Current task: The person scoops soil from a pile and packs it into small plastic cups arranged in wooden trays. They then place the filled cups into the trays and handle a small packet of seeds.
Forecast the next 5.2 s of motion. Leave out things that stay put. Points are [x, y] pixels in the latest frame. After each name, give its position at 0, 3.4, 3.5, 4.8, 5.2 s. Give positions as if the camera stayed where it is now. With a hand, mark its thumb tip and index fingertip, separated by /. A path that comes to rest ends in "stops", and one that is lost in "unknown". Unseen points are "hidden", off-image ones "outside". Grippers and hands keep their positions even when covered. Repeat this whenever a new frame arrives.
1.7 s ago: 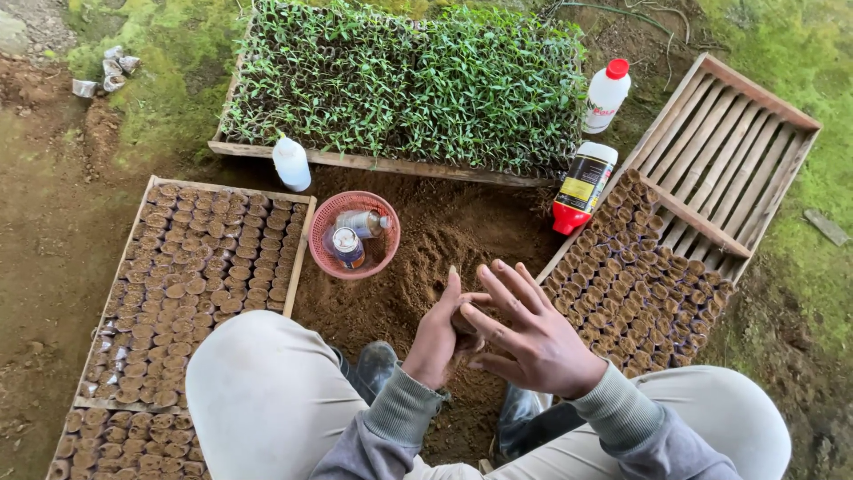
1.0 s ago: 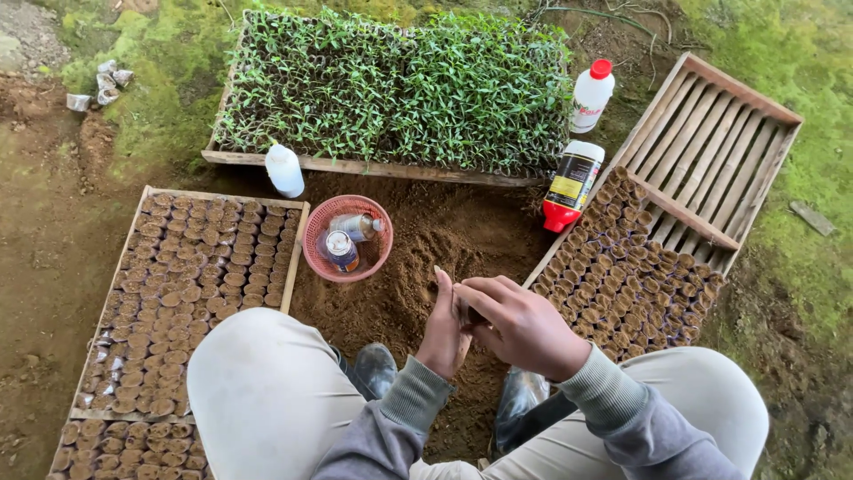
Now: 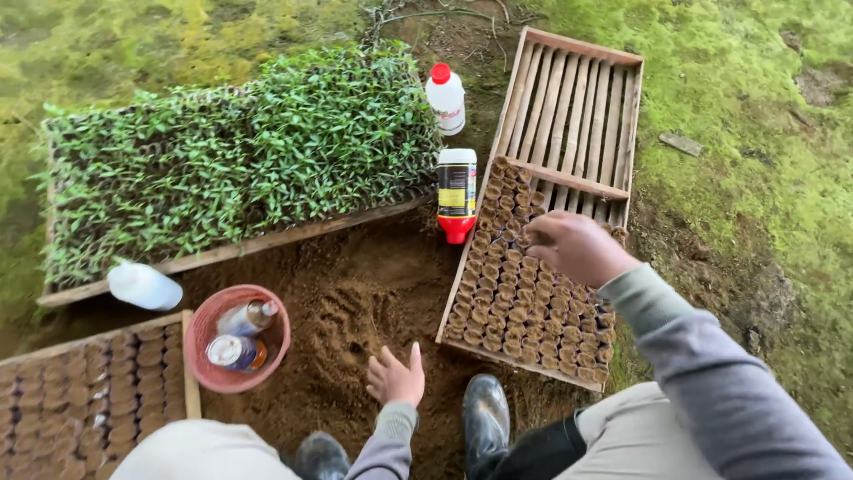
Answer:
soil-filled plastic cup: [538, 237] [536, 196] [538, 189] stops
right hand: [530, 252]/[528, 240] [524, 195]/[526, 191] [527, 185]/[530, 183] stops

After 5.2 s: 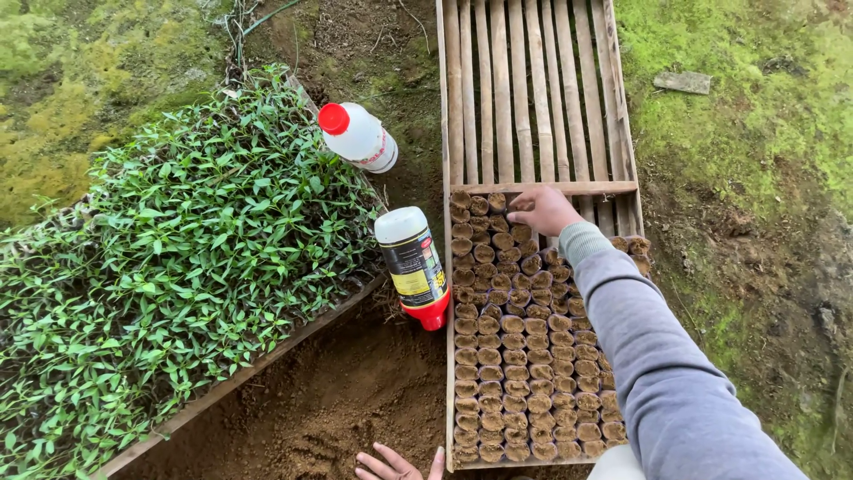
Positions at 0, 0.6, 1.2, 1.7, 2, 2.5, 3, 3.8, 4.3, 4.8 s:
left hand: [441, 451]/[375, 445] [442, 449]/[375, 445] [442, 450]/[376, 445] [442, 450]/[376, 445] [442, 450]/[376, 445] [443, 451]/[376, 446] [443, 450]/[375, 445] [442, 441]/[377, 439] [401, 463]/[369, 447] outside
right hand: [506, 219]/[510, 206] [514, 208]/[513, 209] [525, 205]/[527, 205] [516, 220]/[514, 214] [516, 218]/[514, 212] [511, 218]/[511, 212] [518, 214]/[518, 205] [533, 214]/[543, 194] [426, 441]/[429, 430] outside/[376, 458]

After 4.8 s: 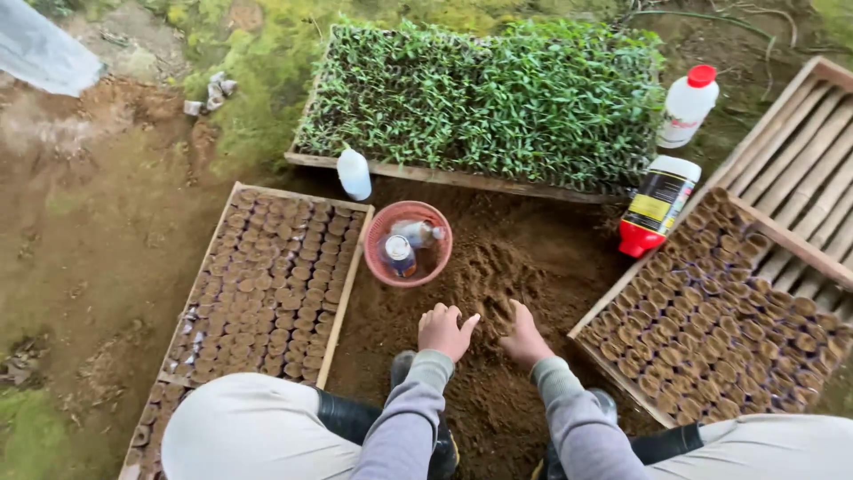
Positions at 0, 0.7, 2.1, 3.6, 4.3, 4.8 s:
small clear plastic packet: hidden hidden [477, 258] [506, 299] [518, 309] [505, 307]
left hand: [476, 319]/[457, 321] [460, 285]/[434, 277] [496, 291]/[486, 263] [502, 308]/[504, 308] [507, 306]/[511, 306] [507, 309]/[502, 308]
right hand: [505, 340]/[510, 299] [515, 323]/[511, 313] [522, 277]/[504, 281] [553, 294]/[517, 295] [522, 308]/[530, 278] [515, 304]/[508, 310]

